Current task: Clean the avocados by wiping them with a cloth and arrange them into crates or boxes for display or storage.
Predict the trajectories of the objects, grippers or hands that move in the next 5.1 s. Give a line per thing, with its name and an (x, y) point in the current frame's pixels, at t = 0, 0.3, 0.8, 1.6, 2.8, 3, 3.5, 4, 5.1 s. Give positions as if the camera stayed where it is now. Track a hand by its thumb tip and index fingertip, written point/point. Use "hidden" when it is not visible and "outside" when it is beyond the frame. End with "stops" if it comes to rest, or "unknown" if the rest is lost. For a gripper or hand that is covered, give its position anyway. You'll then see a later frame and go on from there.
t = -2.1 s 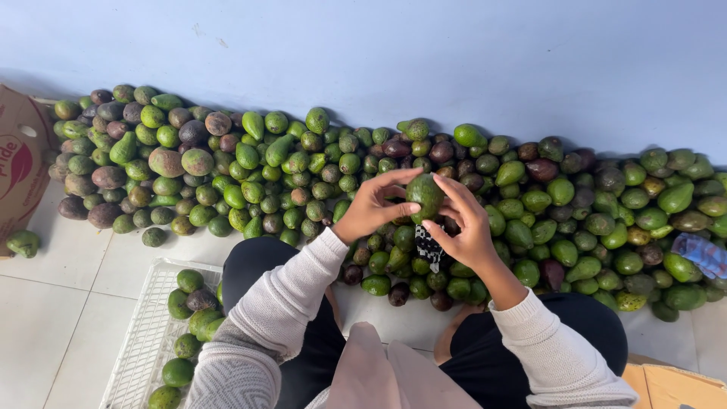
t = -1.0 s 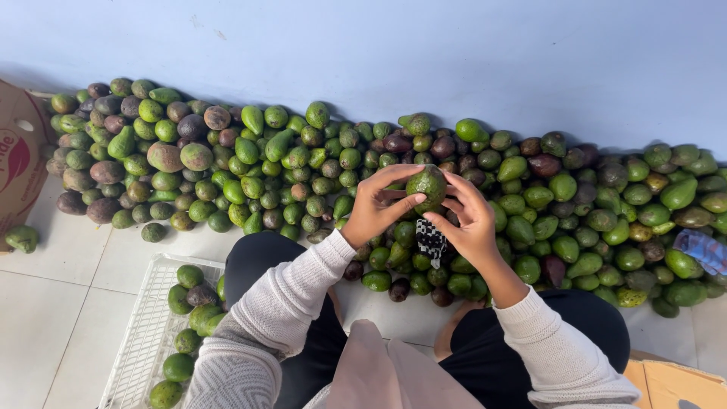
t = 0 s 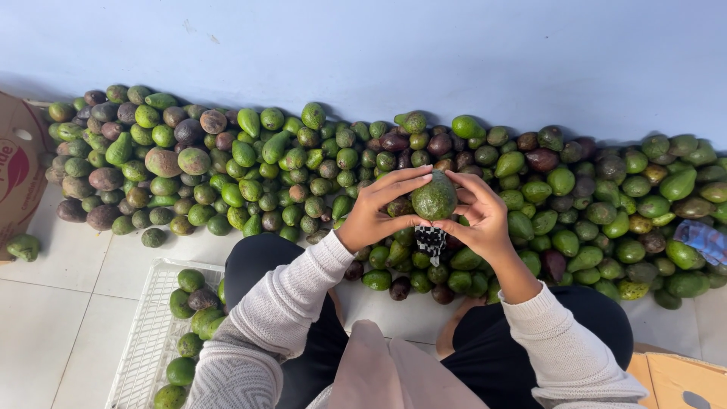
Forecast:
left hand: (430, 221)/(430, 175) (429, 219)/(430, 174) (419, 200)/(422, 168) (425, 205)/(427, 155) (423, 209)/(423, 165) (424, 214)/(423, 166) (416, 198)/(423, 165) (428, 212)/(429, 162) (423, 206)/(422, 170)
right hand: (433, 222)/(449, 172) (432, 220)/(447, 171) (431, 211)/(441, 174) (435, 210)/(445, 173) (434, 213)/(456, 173) (439, 210)/(454, 175) (442, 206)/(445, 176) (447, 209)/(457, 174) (432, 208)/(446, 175)

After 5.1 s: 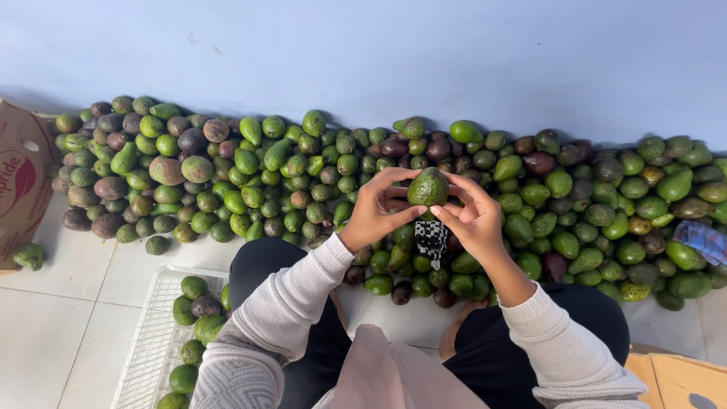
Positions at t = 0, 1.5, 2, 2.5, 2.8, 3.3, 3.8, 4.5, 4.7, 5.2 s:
dark green avocado: (427, 190) (436, 207) (470, 189) (718, 276) (686, 396) (667, 397) (667, 397) hidden hidden hidden
left hand: (423, 207)/(420, 172) (431, 223)/(439, 195) (427, 205)/(425, 167) (417, 221)/(430, 193) (416, 228)/(427, 207) (420, 237)/(434, 224) (418, 233)/(431, 224) (385, 194)/(393, 186) (374, 189)/(380, 181) (386, 194)/(389, 187)
right hand: (431, 209)/(445, 177) (442, 201)/(439, 184) (459, 202)/(477, 171) (713, 294)/(671, 246) outside/(664, 376) outside outside (571, 160)/(566, 152) (487, 173)/(485, 170) (453, 182)/(470, 173)

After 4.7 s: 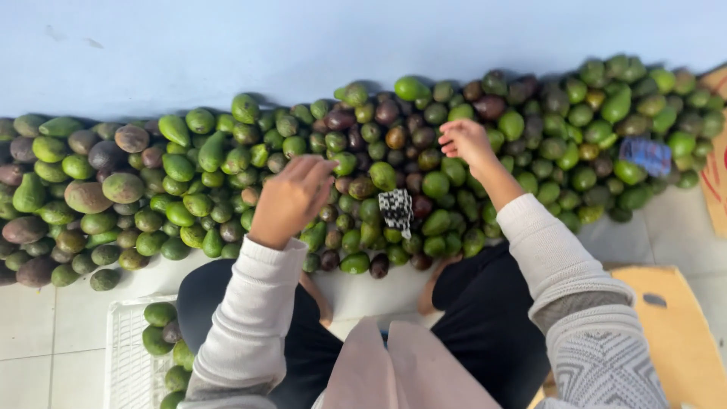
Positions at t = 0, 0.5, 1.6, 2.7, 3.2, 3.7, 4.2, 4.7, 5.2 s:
brown-purple avocado: (423, 137) (419, 140) (392, 151) (386, 187) (385, 181) (387, 182) stops
left hand: (328, 180)/(333, 170) (343, 182)/(345, 173) (365, 186)/(352, 142) (386, 205)/(378, 166) (385, 204)/(373, 156) (390, 206)/(384, 163) (386, 204)/(381, 164) (391, 212)/(385, 164) (391, 208)/(387, 166)
right hand: (445, 133)/(441, 129) (412, 146)/(427, 132) (387, 171)/(396, 120) (386, 210)/(390, 166) (393, 203)/(397, 160) (396, 203)/(405, 161) (395, 207)/(405, 167) (396, 208)/(402, 160) (392, 211)/(402, 168)

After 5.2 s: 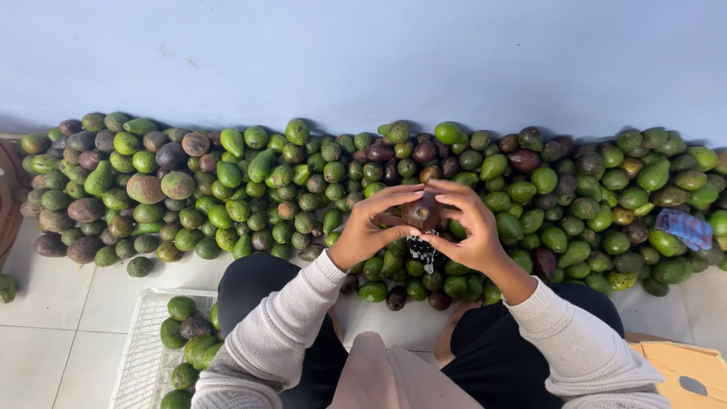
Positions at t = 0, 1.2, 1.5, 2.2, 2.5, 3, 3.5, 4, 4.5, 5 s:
left hand: (421, 231)/(423, 192) (420, 230)/(418, 181) (416, 225)/(415, 185) (416, 224)/(414, 181) (420, 229)/(420, 182) (419, 233)/(419, 186) (418, 230)/(420, 189) (420, 229)/(419, 183) (421, 235)/(422, 195) (417, 229)/(419, 195)
right hand: (421, 236)/(436, 197) (428, 228)/(443, 193) (426, 226)/(436, 199) (426, 231)/(441, 194) (434, 227)/(451, 191) (427, 230)/(448, 192) (431, 238)/(445, 196) (434, 228)/(448, 189) (433, 234)/(446, 196) (429, 233)/(443, 201)

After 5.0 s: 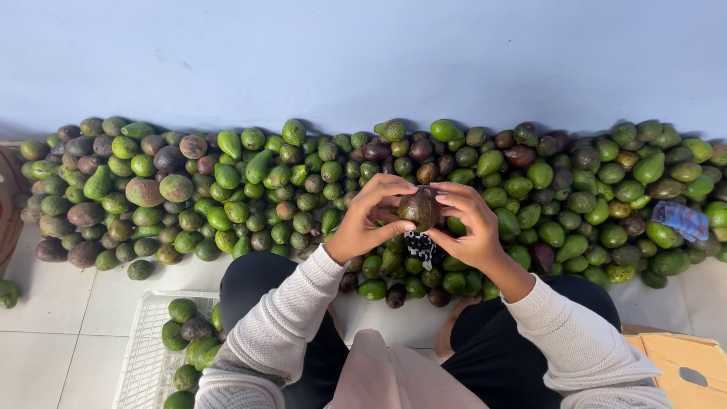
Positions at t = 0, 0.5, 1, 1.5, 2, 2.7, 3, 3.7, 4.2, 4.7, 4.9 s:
brown-purple avocado: (419, 209) (423, 206) (423, 210) (421, 210) (417, 206) (433, 206) (429, 208) (418, 204) (477, 198) (636, 311) (604, 369)
left hand: (412, 224)/(414, 190) (414, 225)/(413, 189) (419, 230)/(420, 191) (415, 225)/(417, 182) (411, 218)/(410, 178) (416, 224)/(415, 190) (422, 229)/(418, 187) (416, 217)/(408, 190) (407, 204)/(416, 195) (365, 271)/(373, 246) (366, 270)/(369, 245)
right hand: (425, 228)/(437, 195) (438, 222)/(448, 188) (430, 232)/(440, 193) (424, 234)/(438, 190) (426, 227)/(436, 193) (440, 223)/(442, 182) (431, 225)/(436, 186) (418, 232)/(423, 183) (508, 185)/(479, 176) (698, 318)/(672, 310) (638, 383)/(638, 375)

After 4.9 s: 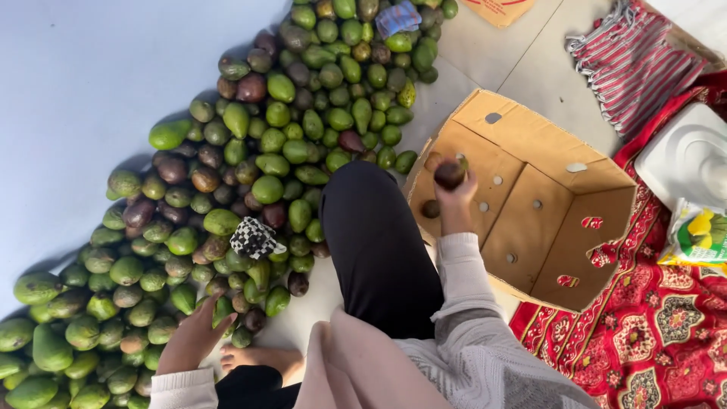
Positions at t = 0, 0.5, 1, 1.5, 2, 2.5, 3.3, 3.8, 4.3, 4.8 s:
brown-purple avocado: (449, 174) (431, 177) hidden hidden hidden hidden hidden hidden hidden hidden
light green pear-shaped avocado: (223, 222) (223, 222) (223, 222) (223, 222) (215, 230) (163, 226) (158, 266) (167, 271) (148, 280) (139, 255)
left hand: (234, 315)/(220, 291) (236, 313)/(223, 290) (230, 312)/(212, 291) (240, 311)/(214, 287) (241, 303)/(212, 285) (212, 300)/(186, 281) (152, 298)/(97, 276) (164, 301)/(107, 275) (149, 296)/(102, 270) (145, 301)/(78, 284)
right hand: (466, 164)/(461, 161) (459, 216)/(455, 211) (436, 71)/(432, 67) (185, 165)/(173, 169) (218, 241)/(203, 227) (160, 243)/(133, 217) (169, 278)/(133, 239) (176, 274)/(145, 244) (161, 300)/(93, 282) (167, 257)/(126, 218)

